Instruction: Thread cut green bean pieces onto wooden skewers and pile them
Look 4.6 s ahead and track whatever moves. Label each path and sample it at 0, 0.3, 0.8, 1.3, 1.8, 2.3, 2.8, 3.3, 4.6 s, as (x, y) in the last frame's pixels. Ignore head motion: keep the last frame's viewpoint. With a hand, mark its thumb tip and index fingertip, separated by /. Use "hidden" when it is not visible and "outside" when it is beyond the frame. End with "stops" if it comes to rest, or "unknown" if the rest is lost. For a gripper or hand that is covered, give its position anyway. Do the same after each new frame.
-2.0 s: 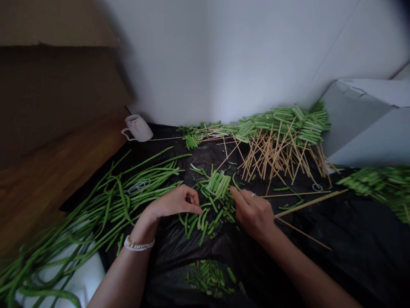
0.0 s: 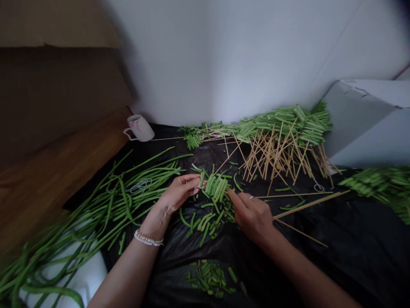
wooden skewer loaded with green beans: (256, 210) (256, 210) (257, 210) (256, 210) (257, 210) (238, 182) (221, 167) (287, 120) hidden
cut green bean piece: (202, 180) (202, 180) (203, 181) (206, 183) (207, 183) (187, 166) (168, 158) hidden hidden
left hand: (202, 180)/(203, 178) (203, 181)/(204, 178) (203, 182)/(204, 178) (205, 183)/(205, 180) (207, 184)/(207, 184) (194, 173)/(191, 173) (176, 163)/(174, 164) (176, 162)/(184, 162) (197, 175)/(199, 175)
right hand: (238, 201)/(228, 191) (238, 201)/(228, 191) (238, 202)/(228, 193) (238, 202)/(228, 192) (238, 202)/(228, 192) (248, 191)/(239, 178) (266, 180)/(256, 167) (277, 164)/(273, 163) (274, 174)/(269, 162)

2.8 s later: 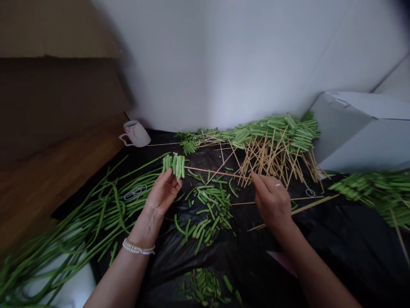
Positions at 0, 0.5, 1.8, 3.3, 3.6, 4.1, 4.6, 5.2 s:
wooden skewer loaded with green beans: (217, 173) (277, 128) hidden hidden hidden hidden hidden hidden
thin wooden skewer: (277, 200) (277, 200) (277, 200) (269, 204) (268, 207) (268, 214) (270, 216) (271, 217)
left hand: (173, 169)/(171, 170) (172, 168)/(180, 168) (192, 181)/(195, 181) (197, 199)/(201, 196) (198, 199)/(203, 197) (204, 190)/(207, 182) (208, 195)/(211, 189) (209, 195)/(209, 189)
right hand: (259, 186)/(250, 173) (269, 170)/(266, 169) (267, 179)/(262, 169) (238, 202)/(226, 197) (237, 202)/(225, 196) (238, 203)/(226, 193) (234, 206)/(223, 196) (234, 205)/(223, 196)

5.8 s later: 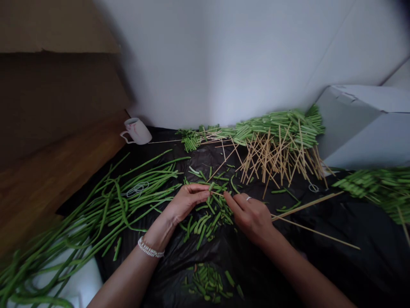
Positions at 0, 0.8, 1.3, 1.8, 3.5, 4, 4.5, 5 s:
thin wooden skewer: (275, 216) (271, 218) (268, 221) (270, 222) (283, 219) (264, 208) stops
right hand: (235, 203)/(224, 194) (237, 203)/(227, 193) (236, 204)/(226, 199) (237, 204)/(229, 204) (249, 198)/(245, 198) (239, 203)/(228, 197) (240, 199)/(231, 192) (243, 199)/(232, 190)

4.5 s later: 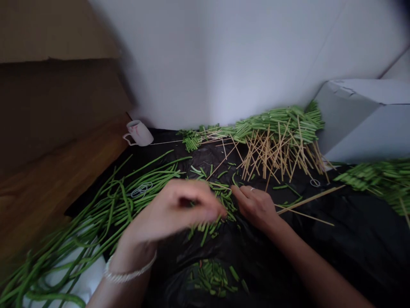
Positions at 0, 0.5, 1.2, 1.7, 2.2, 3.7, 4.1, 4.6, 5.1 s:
thin wooden skewer: (266, 203) (268, 202) (264, 192) (265, 191) (279, 208) (278, 216) (278, 220) (278, 219) (275, 214)
cut green bean piece: hidden hidden (213, 178) (213, 178) (215, 184) (218, 187) (221, 187) (223, 190) (218, 187)
left hand: (207, 204)/(212, 203) (205, 191)/(202, 191) (212, 182)/(211, 181) (214, 181)/(212, 181) (218, 185)/(217, 183) (220, 188)/(220, 186) (223, 191)/(222, 189) (224, 193)/(223, 190) (221, 190)/(221, 189)
right hand: (242, 195)/(233, 188) (245, 195)/(234, 186) (244, 191)/(239, 189) (244, 190)/(239, 186) (243, 195)/(234, 187) (242, 199)/(235, 196) (242, 201)/(235, 202) stops

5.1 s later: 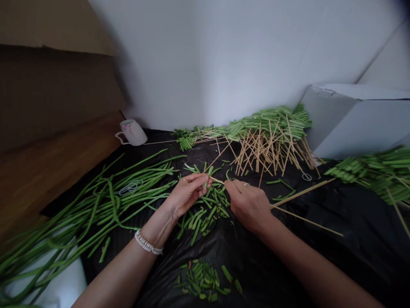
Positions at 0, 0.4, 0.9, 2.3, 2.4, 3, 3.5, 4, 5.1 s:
cut green bean piece: (208, 177) (219, 183) (227, 178) (223, 179) stops
cut green bean piece: hidden hidden hidden (203, 171) (204, 171) (204, 173) (205, 172) (208, 174) (215, 177)
left hand: (211, 179)/(211, 179) (219, 186)/(219, 186) (211, 185)/(217, 182) (205, 173)/(208, 170) (205, 173)/(208, 170) (205, 175)/(208, 175) (206, 176)/(204, 173) (209, 178)/(207, 174) (214, 181)/(214, 183)
right hand: (234, 190)/(228, 192) (227, 191)/(224, 192) (238, 184)/(232, 182) (234, 187)/(227, 182) (234, 187)/(227, 182) (235, 189)/(226, 184) (232, 190)/(227, 190) (234, 191)/(228, 192) (231, 192)/(226, 194)

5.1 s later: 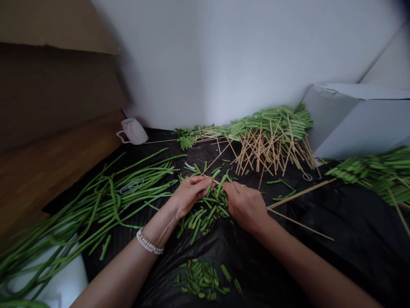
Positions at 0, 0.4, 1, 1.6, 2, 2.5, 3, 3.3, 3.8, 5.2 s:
left hand: (214, 181)/(214, 182) (217, 185)/(217, 186) (214, 202)/(214, 200) (205, 176)/(205, 175) (203, 175)/(202, 172) (203, 175)/(203, 172) (205, 176)/(203, 174) (205, 176)/(204, 174) (207, 179)/(207, 178) (209, 177)/(210, 180)

